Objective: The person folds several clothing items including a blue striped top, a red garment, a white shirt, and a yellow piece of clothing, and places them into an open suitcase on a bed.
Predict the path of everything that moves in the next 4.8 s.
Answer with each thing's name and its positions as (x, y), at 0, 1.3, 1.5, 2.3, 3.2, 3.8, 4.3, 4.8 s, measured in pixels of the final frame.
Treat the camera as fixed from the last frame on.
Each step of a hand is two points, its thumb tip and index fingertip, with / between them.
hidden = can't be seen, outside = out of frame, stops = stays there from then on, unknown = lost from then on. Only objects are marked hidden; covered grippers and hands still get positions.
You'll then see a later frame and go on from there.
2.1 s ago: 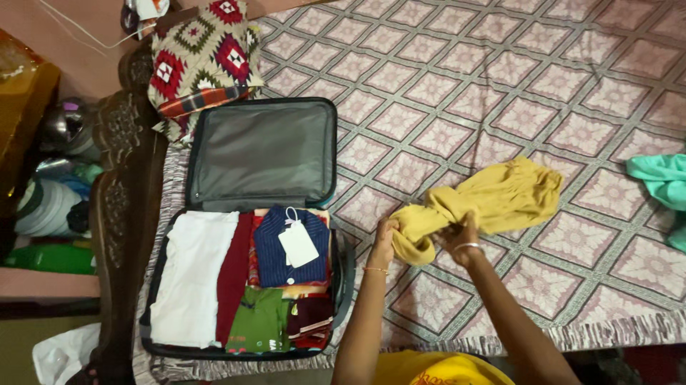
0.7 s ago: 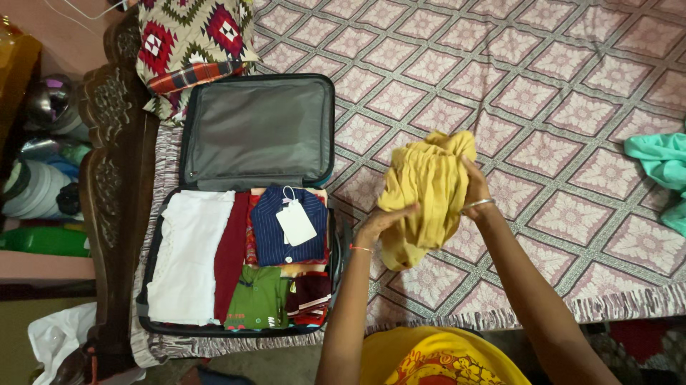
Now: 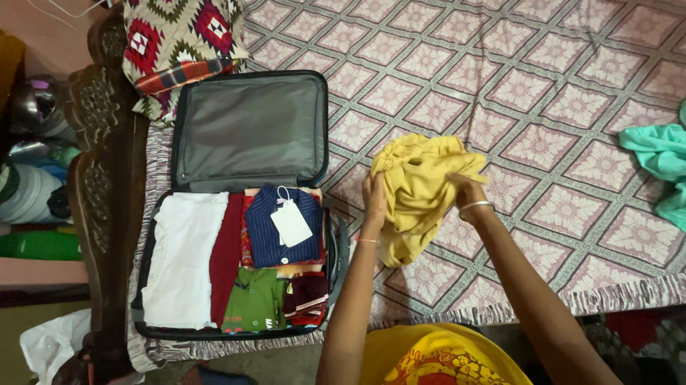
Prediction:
yellow trousers: (421, 192) (409, 198) (412, 193) (423, 170) (427, 191) (421, 201) (420, 210) (414, 215)
left hand: (382, 173)/(387, 170) (375, 150)/(364, 158) (377, 155)/(364, 149) (384, 121)/(381, 122) (441, 163)/(412, 121) (424, 171)/(418, 159) (418, 184)/(413, 169) (417, 184)/(411, 170)
right hand: (447, 176)/(441, 177) (452, 176)/(459, 163) (468, 156)/(476, 145) (473, 117)/(472, 123) (463, 166)/(455, 152) (444, 170)/(456, 146) (432, 192)/(443, 171) (435, 192)/(446, 174)

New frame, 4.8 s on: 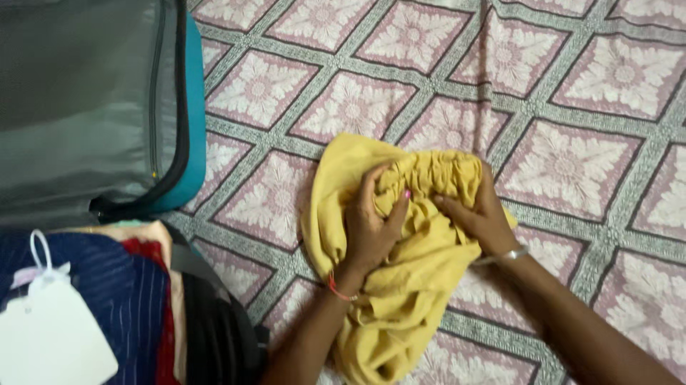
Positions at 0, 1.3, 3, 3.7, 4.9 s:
yellow trousers: (405, 255) (435, 233) (414, 204) (407, 204) (406, 154)
left hand: (406, 193)/(391, 164) (416, 200)/(420, 180) unknown
right hand: (440, 199)/(459, 162) (510, 179)/(470, 162) (434, 24)/(436, 25) (437, 55)/(431, 57) (442, 105)/(448, 83)

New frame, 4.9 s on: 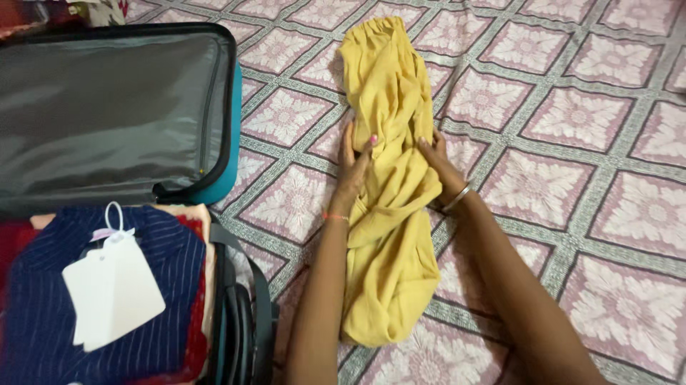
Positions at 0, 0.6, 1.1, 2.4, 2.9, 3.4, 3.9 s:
left hand: (376, 139)/(353, 120) (404, 190)/(388, 166) (394, 183)/(389, 173) (435, 212)/(411, 213) (401, 205)/(394, 193) (388, 159)/(385, 158) (375, 170)/(377, 153)
right hand: (422, 138)/(429, 125) (408, 181)/(425, 157) (421, 182)/(428, 166) (437, 188)/(436, 170) (420, 185)/(426, 166) (421, 188)/(423, 173) (465, 151)/(449, 160)

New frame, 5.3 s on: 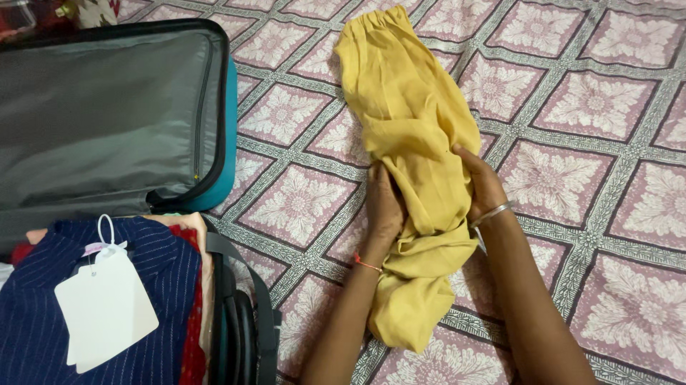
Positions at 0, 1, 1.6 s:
left hand: (396, 175)/(387, 154) (390, 163)/(393, 179) (381, 174)/(377, 177)
right hand: (455, 149)/(441, 149) (470, 140)/(451, 136) (494, 134)/(473, 129)

